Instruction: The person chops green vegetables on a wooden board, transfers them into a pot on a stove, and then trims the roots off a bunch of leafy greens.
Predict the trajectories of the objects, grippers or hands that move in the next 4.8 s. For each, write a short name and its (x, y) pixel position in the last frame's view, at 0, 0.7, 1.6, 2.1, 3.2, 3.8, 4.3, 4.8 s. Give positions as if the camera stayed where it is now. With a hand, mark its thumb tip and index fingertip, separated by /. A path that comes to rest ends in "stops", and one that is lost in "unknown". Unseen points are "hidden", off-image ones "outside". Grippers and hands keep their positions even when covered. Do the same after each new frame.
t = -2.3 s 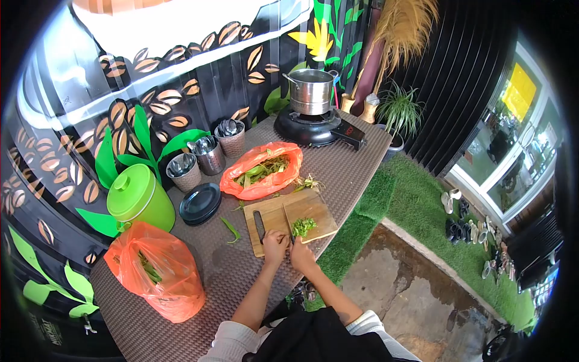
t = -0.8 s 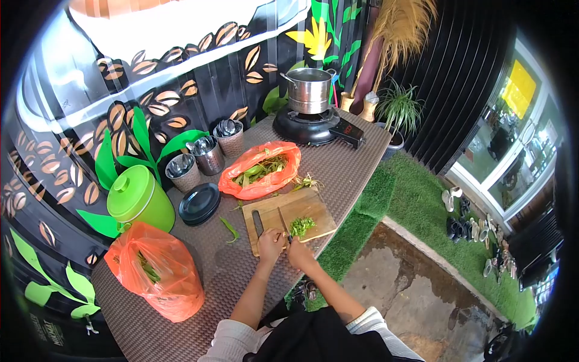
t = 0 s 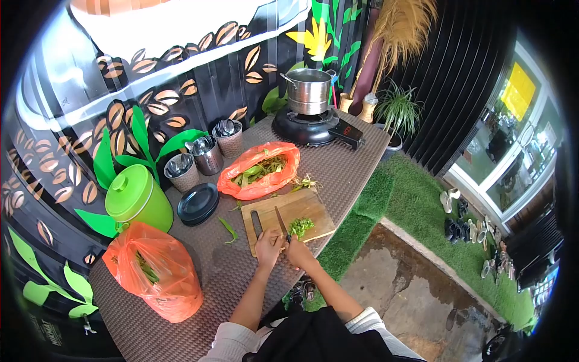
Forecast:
long green chili: (229, 229) (226, 231) (259, 240) (266, 244) (273, 242) stops
left hand: (281, 235)/(276, 226) (235, 237)/(231, 235) (276, 235)/(270, 232) (276, 240)/(275, 237) (279, 236)/(277, 234) stops

